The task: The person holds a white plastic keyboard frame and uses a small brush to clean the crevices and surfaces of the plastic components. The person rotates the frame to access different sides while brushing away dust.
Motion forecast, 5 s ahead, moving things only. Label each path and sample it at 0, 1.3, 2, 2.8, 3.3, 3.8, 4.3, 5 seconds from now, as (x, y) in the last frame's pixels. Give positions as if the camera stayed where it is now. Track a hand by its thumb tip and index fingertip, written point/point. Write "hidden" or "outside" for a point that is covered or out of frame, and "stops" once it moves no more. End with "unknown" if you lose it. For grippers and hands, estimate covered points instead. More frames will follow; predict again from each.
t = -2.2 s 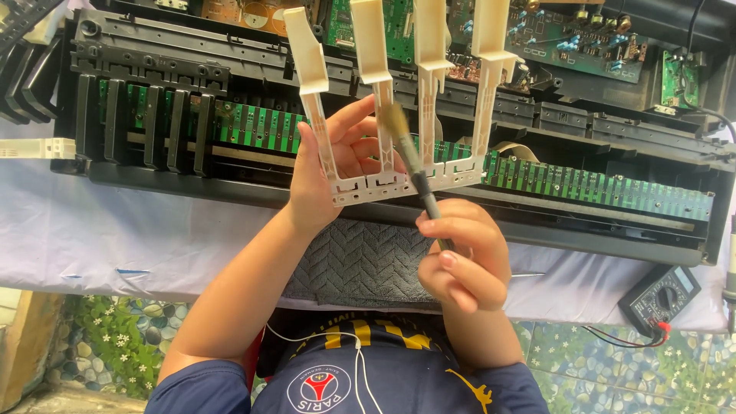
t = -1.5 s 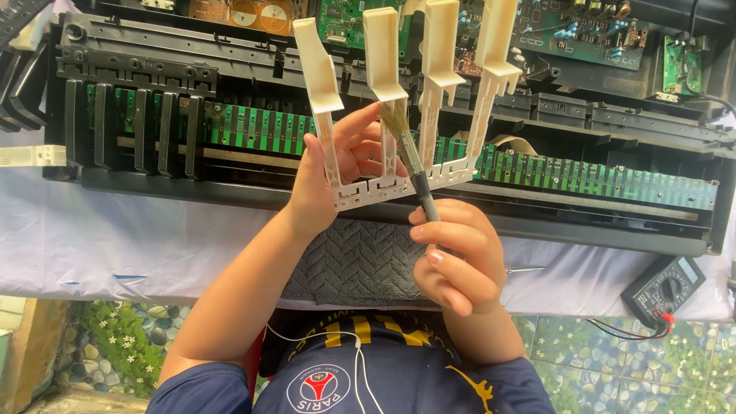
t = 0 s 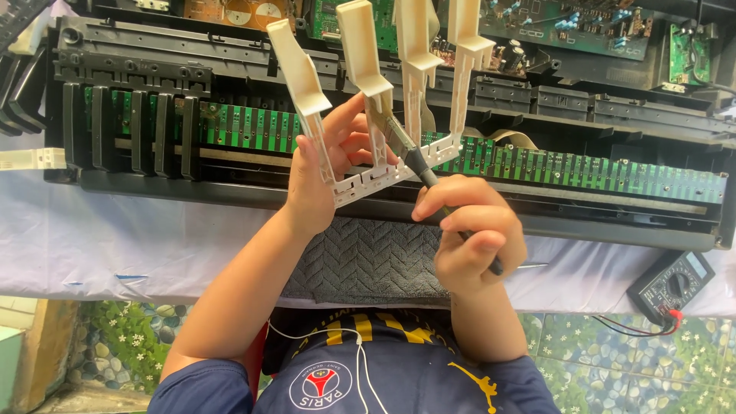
white plastic four-key keyboard frame: (384, 101) (374, 94) (386, 100) (369, 91) (361, 84) (361, 85) (351, 83) (392, 105)
small black-handled brush: (430, 179) (414, 179) (456, 178) (505, 158) (462, 221) (438, 216) (493, 182) (493, 200)
left hand: (295, 140)/(367, 93) (279, 112)/(346, 82) (289, 119)/(359, 95) (274, 118)/(341, 82) (269, 117)/(339, 78) (269, 125)/(340, 83) (261, 132)/(327, 82) (340, 177)/(364, 102)
right hand: (495, 256)/(445, 231) (473, 262)/(437, 246) (510, 261)/(461, 231) (497, 221)/(462, 217) (514, 261)/(457, 259) (465, 267)/(423, 261) (527, 225)/(488, 233) (579, 302)/(513, 264)

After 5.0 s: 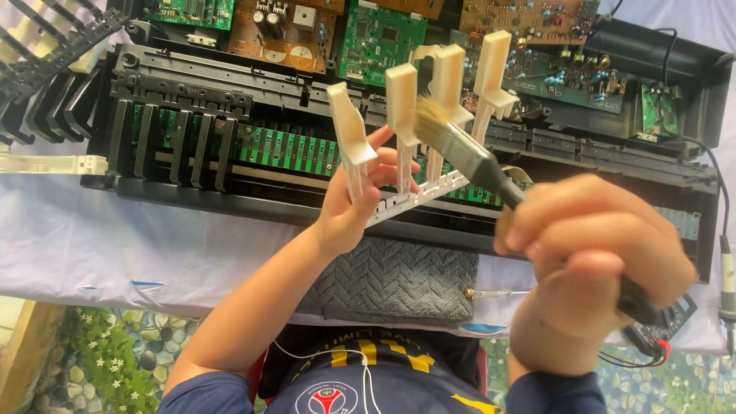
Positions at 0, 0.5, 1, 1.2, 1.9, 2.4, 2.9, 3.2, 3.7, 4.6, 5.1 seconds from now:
white plastic four-key keyboard frame: (416, 132) (453, 165) (456, 169) (454, 166) (428, 141) (427, 150) (442, 160) (433, 167) (435, 184) (426, 176) (427, 168)
small black-handled brush: (515, 198) (520, 220) (486, 209) (523, 157) (496, 165) (506, 175) (520, 171) (561, 210) (571, 205) (607, 149) (612, 169)
left hand: (371, 189)/(389, 129) (409, 203)/(409, 143) (409, 201)/(413, 148) (407, 198)/(410, 143) (399, 180)/(390, 116) (399, 188)/(386, 121) (407, 192)/(407, 130) (400, 199)/(403, 140) (400, 209)/(413, 175) (393, 204)/(393, 150) (392, 205)/(395, 158)
right hand: (588, 261)/(528, 255) (565, 307)/(516, 275) (539, 256)/(490, 245) (566, 252)/(516, 217) (550, 236)/(503, 203) (579, 224)/(524, 182) (548, 198)/(523, 160) (575, 247)/(531, 221) (583, 224)/(546, 216) (591, 164)/(559, 166) (620, 169)/(570, 177)

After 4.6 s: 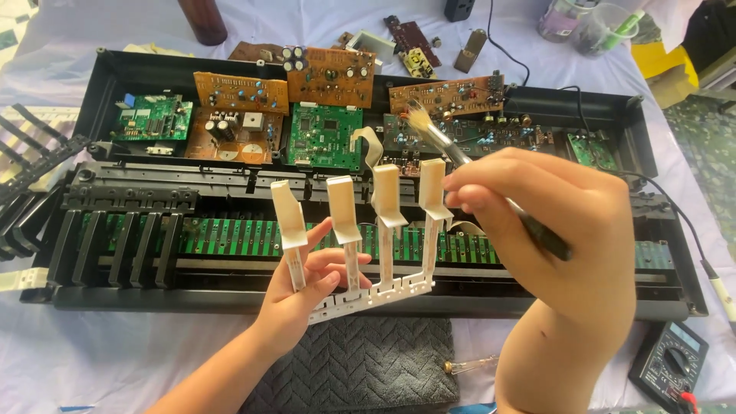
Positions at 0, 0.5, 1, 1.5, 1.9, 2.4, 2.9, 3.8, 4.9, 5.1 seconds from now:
white plastic four-key keyboard frame: (366, 241) (365, 234) (376, 247) (380, 256) (361, 234) (350, 223) (357, 226) (336, 209) (332, 209) (331, 206)
small black-handled brush: (481, 179) (497, 199) (472, 251) (491, 221) (538, 238) (540, 211) (452, 234) (470, 250) (468, 233) (453, 237)
left hand: (333, 275)/(329, 220) (335, 277)/(331, 227) (340, 277)/(362, 274) (343, 283)/(363, 280) (330, 275)/(329, 242) (327, 270)/(324, 229) (329, 271)/(327, 238) (317, 261)/(306, 210) (318, 267)/(307, 218) (316, 262)/(306, 211)
right hand: (467, 196)/(448, 204) (495, 196)/(471, 215) (477, 256)/(450, 264) (512, 221)/(477, 230) (619, 261)/(536, 253) (626, 248)/(544, 224) (451, 268)/(434, 261) (461, 270)/(436, 261) (467, 252)/(449, 248) (452, 259)/(439, 255)

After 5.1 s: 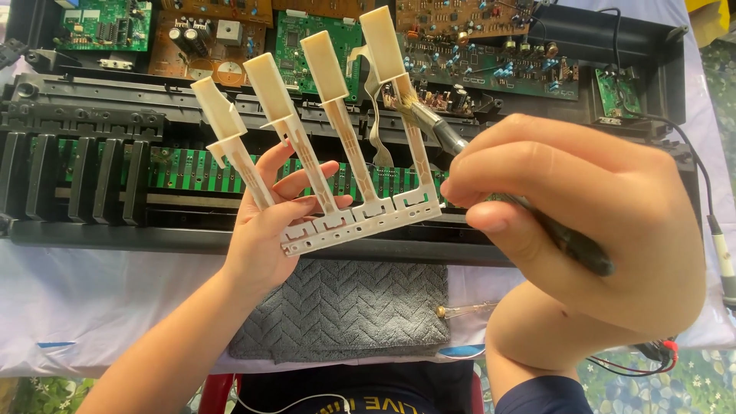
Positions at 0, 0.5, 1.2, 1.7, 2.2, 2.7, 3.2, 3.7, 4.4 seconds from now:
white plastic four-key keyboard frame: (324, 138) (325, 139) (327, 140) (326, 140) (310, 135) (292, 130) (298, 133) (304, 137) (312, 138)
small black-handled brush: (489, 175) (476, 175) (508, 189) (420, 231) (442, 210) (412, 151) (309, 214) (386, 160) (406, 236)
left hand: (307, 203)/(294, 143) (308, 198)/(300, 142) (308, 197)/(300, 140) (304, 191)/(299, 139) (286, 176)/(290, 137) (266, 169)/(278, 126) (254, 176)/(286, 130) (245, 172)/(289, 127) (245, 172)/(290, 129)
right hand: (488, 204)/(464, 198) (468, 194)/(451, 192) (498, 232)/(457, 208) (419, 295)/(394, 258) (413, 227)/(409, 217) (397, 133)/(393, 159) (310, 260)/(297, 252) (378, 180)/(360, 182) (379, 257)/(361, 230)

